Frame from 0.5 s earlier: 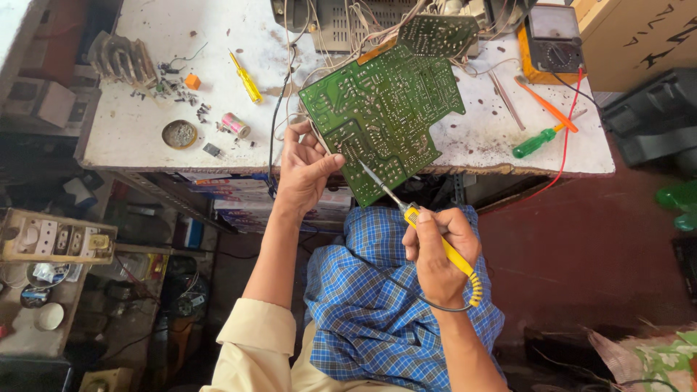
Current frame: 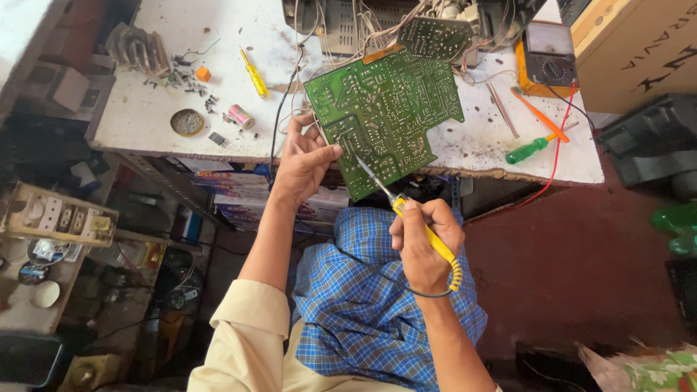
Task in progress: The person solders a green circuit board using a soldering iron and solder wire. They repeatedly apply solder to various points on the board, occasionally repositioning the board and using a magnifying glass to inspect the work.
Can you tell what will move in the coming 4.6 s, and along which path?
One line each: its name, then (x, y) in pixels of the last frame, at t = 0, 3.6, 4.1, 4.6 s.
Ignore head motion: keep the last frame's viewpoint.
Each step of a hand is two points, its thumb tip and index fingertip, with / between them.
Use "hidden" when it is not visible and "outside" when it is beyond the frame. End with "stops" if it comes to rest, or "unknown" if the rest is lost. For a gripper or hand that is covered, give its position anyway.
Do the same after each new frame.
large green circuit board: (383, 118) (405, 123) stops
yellow-handled soldering iron: (405, 209) (465, 251) (458, 252) (466, 232)
right hand: (411, 201)/(407, 219) (457, 270)/(453, 256) (450, 270)/(449, 254) (467, 252)/(470, 232)

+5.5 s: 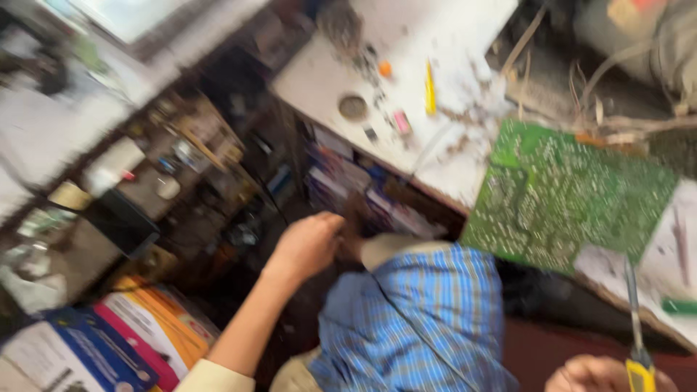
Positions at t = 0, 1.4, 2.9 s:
yellow-handled soldering iron: (639, 368) outside (603, 355)
left hand: (338, 241)/(336, 232) (423, 172)/(421, 151) (501, 298)/(501, 274)
right hand: outside/(633, 376) outside (632, 379)/(630, 369)

